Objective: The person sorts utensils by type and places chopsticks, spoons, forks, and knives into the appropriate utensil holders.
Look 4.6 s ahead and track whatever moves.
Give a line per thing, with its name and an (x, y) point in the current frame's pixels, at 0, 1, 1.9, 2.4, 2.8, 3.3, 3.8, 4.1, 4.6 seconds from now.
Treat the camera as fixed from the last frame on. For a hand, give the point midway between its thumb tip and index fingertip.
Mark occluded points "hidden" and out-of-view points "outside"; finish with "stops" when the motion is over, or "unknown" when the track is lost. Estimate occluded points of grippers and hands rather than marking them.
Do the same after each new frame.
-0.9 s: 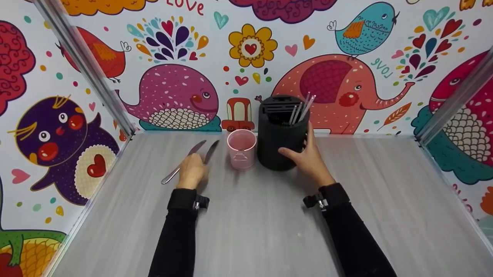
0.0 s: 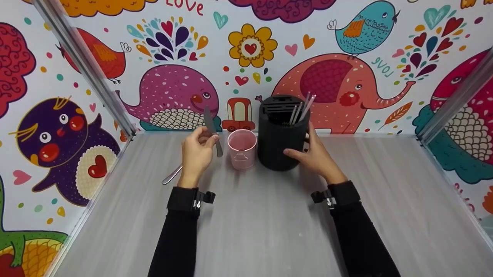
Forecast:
silver table knife: (213, 132) (213, 126) (229, 131) (230, 136) (232, 142) (241, 151) stops
silver table knife: (180, 167) (180, 167) (180, 167) (180, 167) (180, 167) (180, 167) (180, 167) (180, 167) (188, 160)
left hand: (216, 137) (218, 131) (232, 136) (233, 144) (233, 149) (224, 146) (207, 145) (192, 153) (185, 167)
right hand: (296, 137) (263, 165) (247, 159) (249, 161) stops

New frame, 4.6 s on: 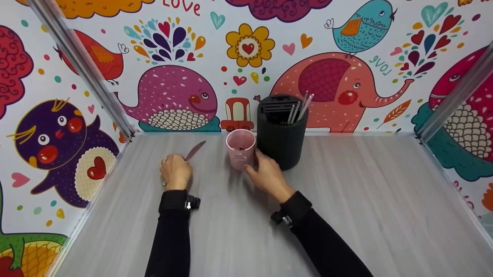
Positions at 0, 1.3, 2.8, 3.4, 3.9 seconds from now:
silver table knife: (185, 161) (208, 135) (228, 135) (229, 138) (230, 140)
left hand: (184, 168) (209, 141) (228, 138) (227, 141) (227, 143)

